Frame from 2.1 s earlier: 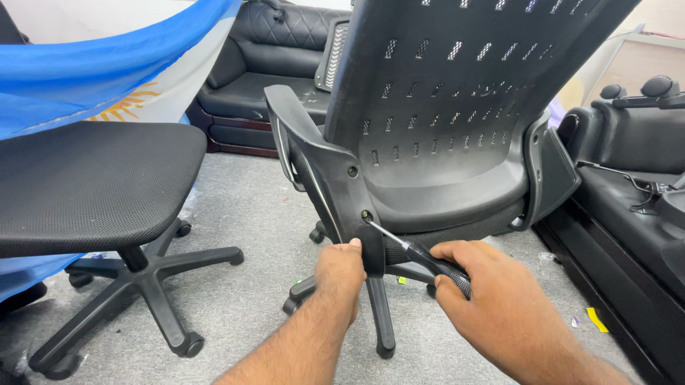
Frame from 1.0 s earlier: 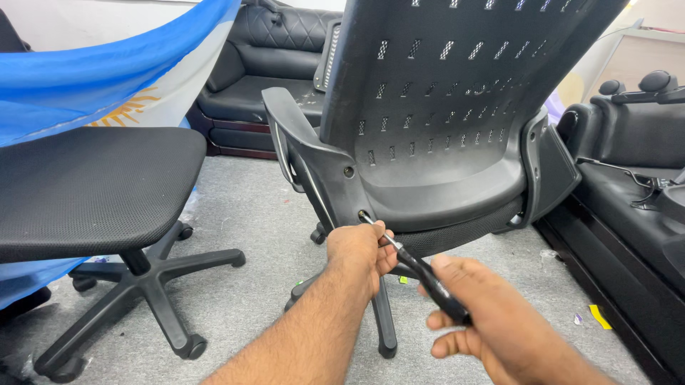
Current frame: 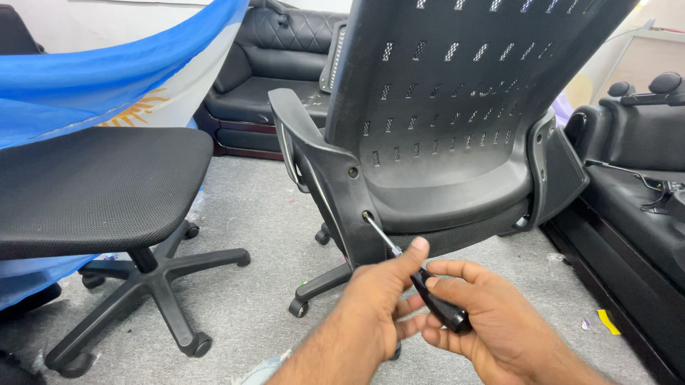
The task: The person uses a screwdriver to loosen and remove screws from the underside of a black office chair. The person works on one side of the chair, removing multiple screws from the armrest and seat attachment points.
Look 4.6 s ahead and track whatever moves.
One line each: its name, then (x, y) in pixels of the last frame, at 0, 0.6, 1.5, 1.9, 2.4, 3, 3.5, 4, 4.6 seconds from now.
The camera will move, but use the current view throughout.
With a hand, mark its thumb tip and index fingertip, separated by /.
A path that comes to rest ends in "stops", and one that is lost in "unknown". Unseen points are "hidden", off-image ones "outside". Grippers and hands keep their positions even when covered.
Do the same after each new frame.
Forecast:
left hand: (418, 246)/(420, 272) (412, 254)/(410, 268) (386, 241)/(390, 243) (392, 227)/(385, 243) (389, 232)/(392, 240) (388, 230)/(389, 248) (384, 233)/(391, 239) (386, 229)/(391, 244) (377, 234)/(390, 238)
right hand: (439, 282)/(429, 276) (439, 277)/(432, 282) (437, 272)/(417, 285) (429, 271)/(409, 277) (438, 269)/(416, 276) (430, 273)/(415, 272) (438, 268)/(425, 271) (433, 277)/(429, 269) (428, 275)/(417, 268)

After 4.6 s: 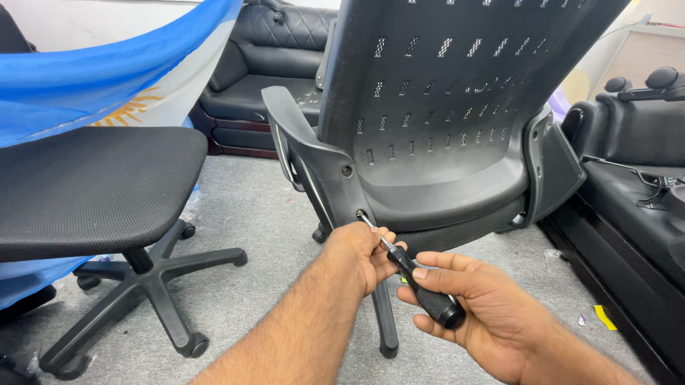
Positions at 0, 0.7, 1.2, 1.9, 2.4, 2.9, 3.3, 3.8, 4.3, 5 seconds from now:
right hand: (423, 270)/(412, 263) (422, 278)/(425, 259) (423, 275)/(421, 262) (411, 277)/(411, 266) (417, 280)/(413, 266) (423, 273)/(417, 266) (420, 278)/(420, 259) (418, 277)/(420, 255) (418, 278)/(421, 256) (421, 270)/(420, 263)

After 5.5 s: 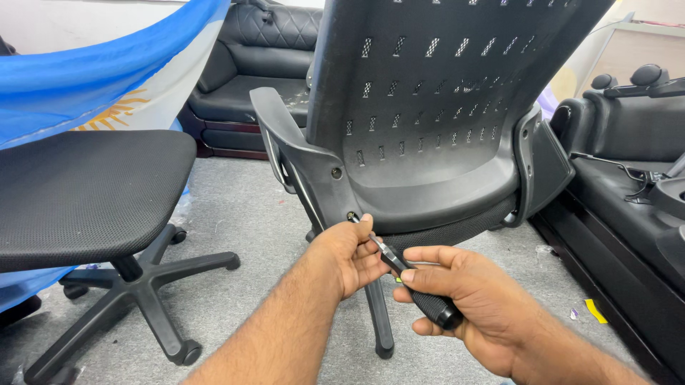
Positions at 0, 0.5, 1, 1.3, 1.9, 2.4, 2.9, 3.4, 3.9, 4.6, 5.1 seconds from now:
black-handled screwdriver: (409, 275) (409, 275) (410, 276) (409, 275) (406, 276) (405, 284) (402, 287) (399, 289) (394, 288) stops
left hand: (365, 223)/(375, 235) (366, 227)/(372, 237) (366, 224)/(376, 240) (376, 224)/(375, 239) (373, 226)/(374, 240) (368, 230)/(376, 241) (371, 228)/(372, 241) (359, 234)/(370, 237) (369, 229)/(370, 242) (354, 231)/(371, 239) (369, 227)/(369, 241)
right hand: (406, 270)/(405, 257) (408, 272)/(409, 258) (405, 275)/(409, 255) (406, 280)/(409, 259) (404, 281)/(407, 260) (411, 271)/(398, 270) (405, 271)/(400, 266) (402, 271)/(395, 274) (387, 272)/(379, 271) (387, 273)/(376, 275) (391, 274)/(386, 276)

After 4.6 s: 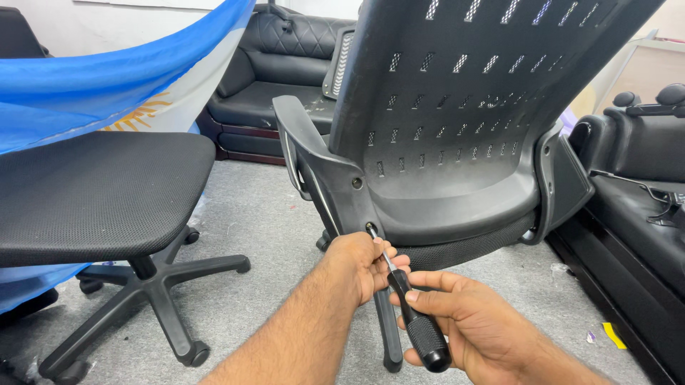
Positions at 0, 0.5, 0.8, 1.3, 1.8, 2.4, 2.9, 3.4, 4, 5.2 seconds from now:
left hand: (372, 241)/(388, 249) (387, 237)/(387, 251) (379, 235)/(386, 246) (382, 234)/(386, 249) (373, 235)/(387, 243) (384, 232)/(387, 246) (373, 236)/(387, 243) (376, 234)/(386, 245) (383, 229)/(385, 247) (382, 232)/(386, 244)
right hand: (408, 285)/(395, 287) (411, 286)/(404, 288) (413, 282)/(399, 287) (411, 279)/(398, 284) (412, 269)/(408, 274) (412, 273)/(411, 275) (409, 270)/(404, 271) stops

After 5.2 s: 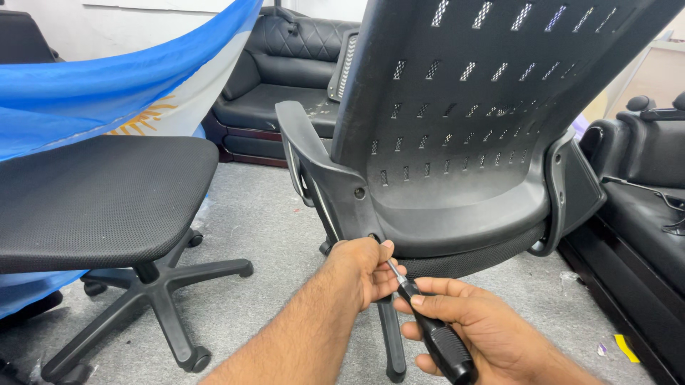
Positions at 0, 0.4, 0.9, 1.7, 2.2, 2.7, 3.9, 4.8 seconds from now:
black-handled screwdriver: (422, 310) (423, 311) (422, 310) (422, 312) (422, 312) (418, 313) (420, 316) (427, 291)
left hand: (386, 243)/(391, 256) (379, 246)/(393, 253) (387, 242)/(391, 255) (387, 245)/(389, 256) (384, 244)/(389, 255) (376, 245)/(389, 251) (380, 244)/(389, 253) (363, 215)/(321, 217)
right hand: (414, 288)/(407, 291) (411, 284)/(402, 290) (406, 289)/(401, 288) (413, 293)/(410, 293) (411, 301)/(411, 289) (428, 282)/(398, 294) (420, 302)/(413, 295) (429, 288)/(419, 271)

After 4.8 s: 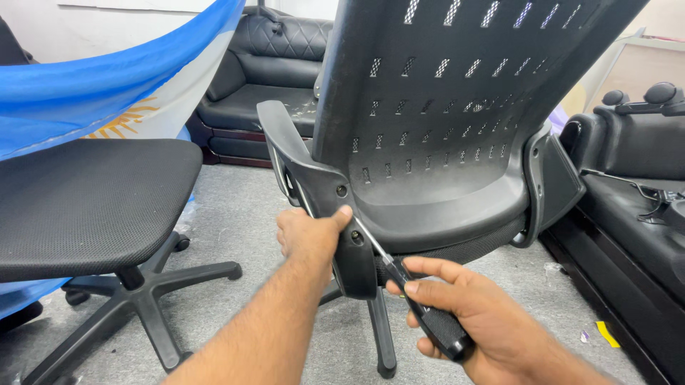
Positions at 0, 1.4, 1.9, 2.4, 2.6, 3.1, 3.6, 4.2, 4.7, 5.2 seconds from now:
black-handled screwdriver: (410, 287) (399, 251) (403, 249) (395, 244) (395, 242) (391, 245) (404, 236) (394, 239) (409, 234) (394, 241)
left hand: (347, 213)/(305, 215) (331, 187)/(311, 185) (335, 191)/(307, 187) (334, 192)/(305, 173) (334, 193)/(306, 174) stops
right hand: (412, 283)/(403, 267) (406, 230)/(385, 235) (405, 230)/(381, 242) (407, 240)/(384, 253) (405, 249)/(398, 246) (398, 281)/(393, 221) (434, 235)/(399, 238) (421, 276)/(407, 234) (442, 236)/(407, 239) (416, 277)/(408, 239)

